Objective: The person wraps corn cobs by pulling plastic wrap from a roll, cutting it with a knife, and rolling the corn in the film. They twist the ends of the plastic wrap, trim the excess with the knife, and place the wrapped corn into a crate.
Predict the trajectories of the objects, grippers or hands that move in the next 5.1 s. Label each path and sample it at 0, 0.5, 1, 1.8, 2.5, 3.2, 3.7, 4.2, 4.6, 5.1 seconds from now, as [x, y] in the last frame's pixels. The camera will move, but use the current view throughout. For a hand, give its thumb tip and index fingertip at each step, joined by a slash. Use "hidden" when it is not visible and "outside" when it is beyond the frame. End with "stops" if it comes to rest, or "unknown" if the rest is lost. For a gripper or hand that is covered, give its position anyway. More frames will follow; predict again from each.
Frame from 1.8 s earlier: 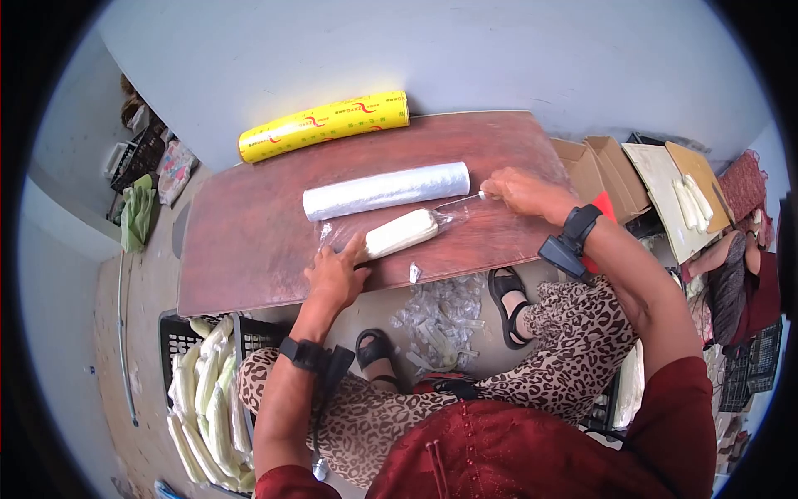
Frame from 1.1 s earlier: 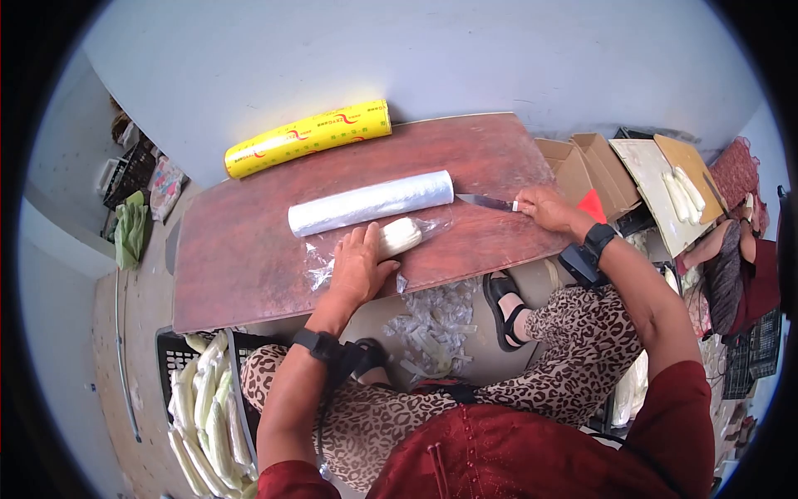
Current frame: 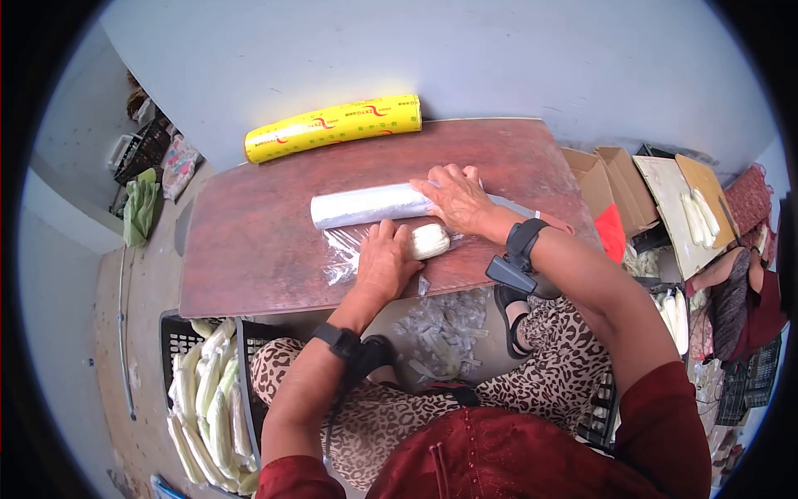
white corn cob in plastic film: [410, 245] [413, 265] [412, 263] [415, 270] [416, 282] [430, 348] [437, 383] [437, 298] [405, 271] [421, 266]
left hand: [417, 266]/[409, 232] [414, 284]/[413, 252] [424, 286]/[412, 249] [424, 296]/[416, 255] [425, 304]/[414, 260] [443, 363]/[427, 342] [460, 382]/[449, 387] [426, 281]/[453, 303] [378, 242]/[431, 256] [430, 267]/[444, 251]
right hand: [433, 212]/[416, 185] [431, 212]/[413, 186] [429, 210]/[412, 187] [432, 208]/[413, 186] [430, 209]/[411, 187] [430, 209]/[410, 187] [429, 210]/[408, 190] [431, 212]/[410, 188] [438, 219]/[428, 205] [459, 248]/[426, 210]

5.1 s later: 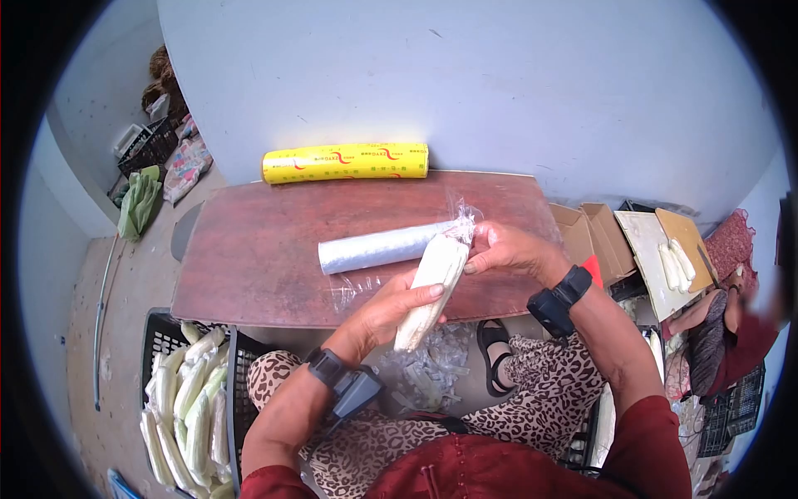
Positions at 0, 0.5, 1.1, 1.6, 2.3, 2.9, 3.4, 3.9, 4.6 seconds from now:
white corn cob in plastic film: [431, 288] [440, 289] [445, 293] [436, 295] [447, 303] [445, 314] [438, 302] [460, 307] [476, 306]
left hand: [442, 287]/[450, 279] [460, 306]/[455, 284] [450, 291]/[467, 280] [451, 302]/[457, 281] [462, 312]/[468, 295] [459, 321]/[468, 301] [439, 295]/[460, 285] [466, 304]/[480, 299] [487, 308]/[493, 299]
right hand: [466, 273]/[438, 242] [581, 212]/[578, 203] [588, 306]/[574, 275] [475, 232]/[478, 238] [537, 210]/[527, 208] [503, 237]/[506, 243] [535, 228]/[525, 217] [524, 259]/[525, 262] [535, 266]/[533, 273]

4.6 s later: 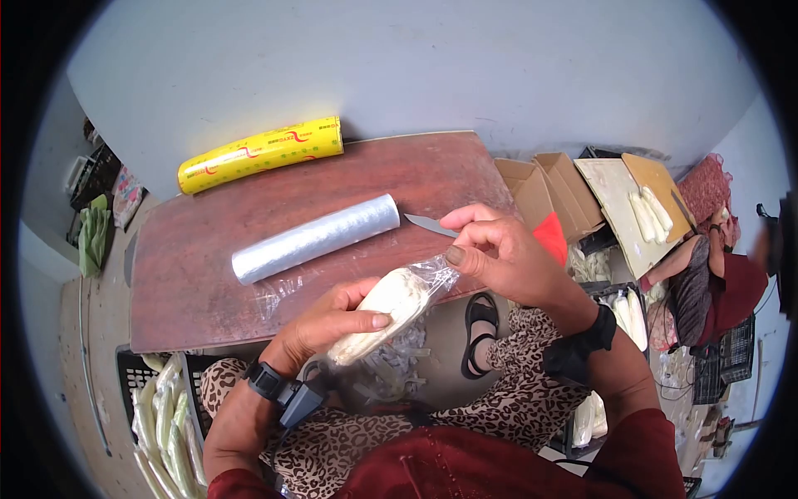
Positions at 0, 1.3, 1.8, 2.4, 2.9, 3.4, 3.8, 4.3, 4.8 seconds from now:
white corn cob in plastic film: [383, 313] [373, 339] [362, 343] [351, 349] [365, 353] [370, 334] [361, 350] [368, 353] [378, 349]
left hand: [391, 319]/[408, 298] [382, 349]/[391, 323] [377, 354]/[378, 323] [344, 344]/[370, 326] [355, 340]/[385, 337] [380, 334]/[369, 296] [353, 349]/[371, 325] [356, 345]/[389, 328] [370, 339]/[395, 331]
right hand: [447, 259]/[452, 263] [424, 284]/[421, 288] [403, 282]/[409, 288] [433, 290]/[392, 214] [401, 264]/[402, 267] [406, 249]/[407, 252] [427, 267]/[393, 225] [405, 259]/[401, 263] [417, 280]/[407, 267]

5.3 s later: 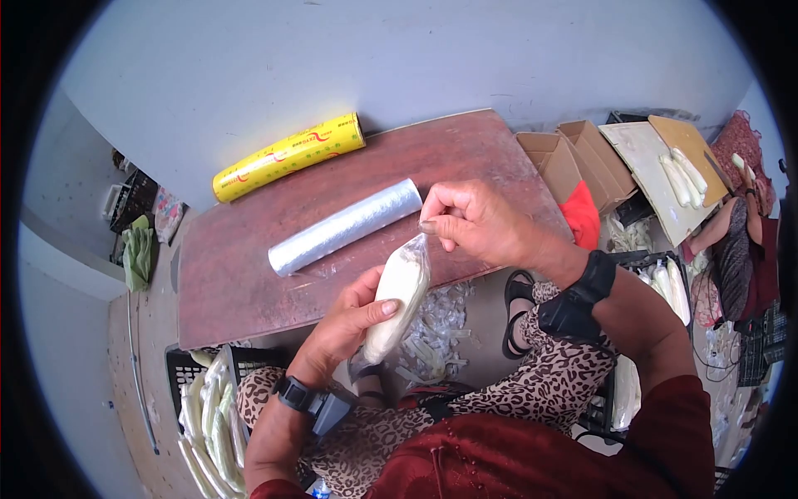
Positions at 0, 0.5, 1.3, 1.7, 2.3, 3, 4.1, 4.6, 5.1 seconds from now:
white corn cob in plastic film: [398, 299] [408, 281] [413, 288] [405, 285] [416, 288] [402, 279] [389, 282] [391, 282] [389, 289]
left hand: [398, 304]/[407, 270] [403, 287]/[402, 266] [418, 306]/[410, 252] [418, 301]/[415, 248] [415, 297]/[414, 253] [429, 307]/[411, 250] [377, 273]/[402, 244] [374, 269]/[394, 244] [402, 301]/[403, 251]
right hand: [424, 223]/[430, 230] [424, 206]/[426, 212] [408, 214]/[415, 218] [406, 213]/[412, 220] [408, 210]/[414, 217] [399, 214]/[402, 221] [390, 190]/[392, 199] [391, 189]/[393, 198] [383, 209]/[388, 214]

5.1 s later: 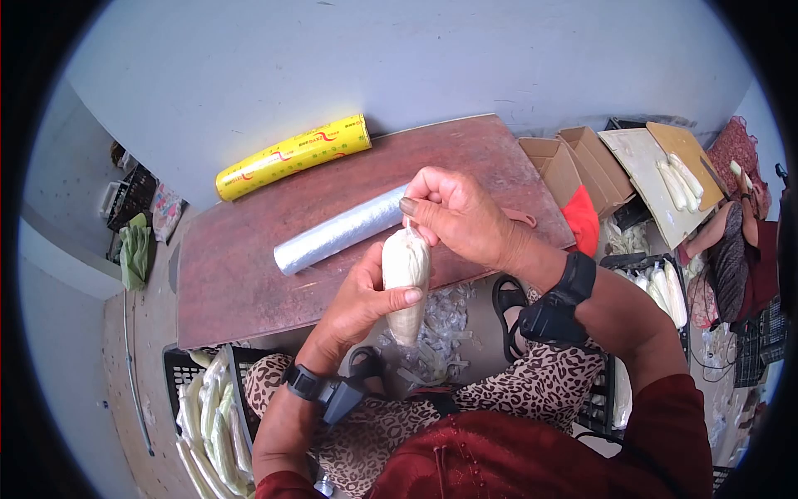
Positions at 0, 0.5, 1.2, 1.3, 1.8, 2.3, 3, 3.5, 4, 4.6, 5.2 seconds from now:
left hand: [420, 294]/[417, 247] [419, 281]/[406, 244] [423, 290]/[401, 254] [419, 290]/[403, 255] [417, 289]/[402, 256] [418, 289]/[402, 256] [420, 293]/[403, 257] [420, 293]/[404, 262] [415, 285]/[411, 259] [414, 296]/[414, 259] [418, 296]/[396, 254]
right hand: [402, 204]/[406, 209] [412, 191]/[414, 197] [413, 211]/[409, 209] [416, 211]/[409, 212] [416, 225]/[407, 216] [421, 218]/[423, 216] [419, 219]/[417, 216] [416, 225]/[418, 224] [414, 222]/[428, 213] [409, 225]/[429, 221] [406, 228]/[427, 227]

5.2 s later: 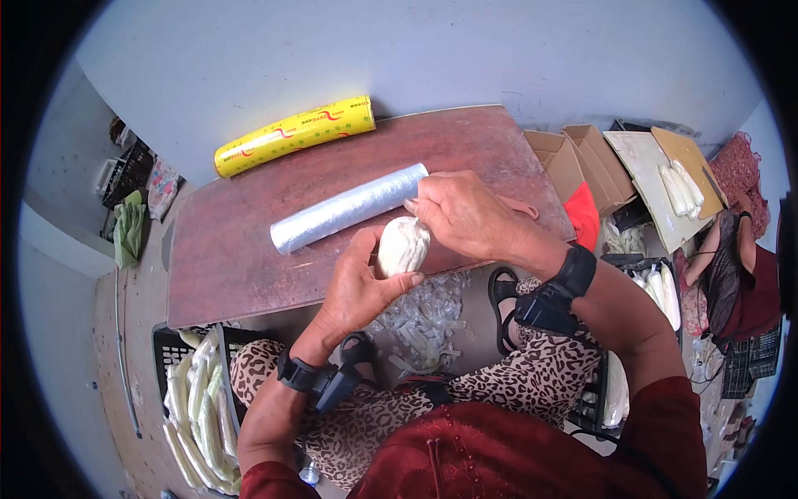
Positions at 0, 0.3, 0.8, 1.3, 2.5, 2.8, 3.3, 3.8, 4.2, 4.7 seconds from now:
left hand: [419, 280]/[397, 235] [421, 283]/[399, 237] [415, 284]/[405, 236] [417, 288]/[406, 238] [423, 292]/[411, 242] [427, 293]/[415, 239] [425, 287]/[410, 230] [415, 286]/[408, 231] [421, 290]/[414, 238] [423, 283]/[400, 245]
right hand: [411, 208]/[432, 209] [416, 210]/[440, 214] [416, 223]/[446, 226] [418, 223]/[440, 228] [408, 223]/[430, 231] [400, 214]/[434, 225] [408, 182]/[419, 204] [411, 218]/[392, 205] [406, 204]/[407, 212] [406, 190]/[421, 204]

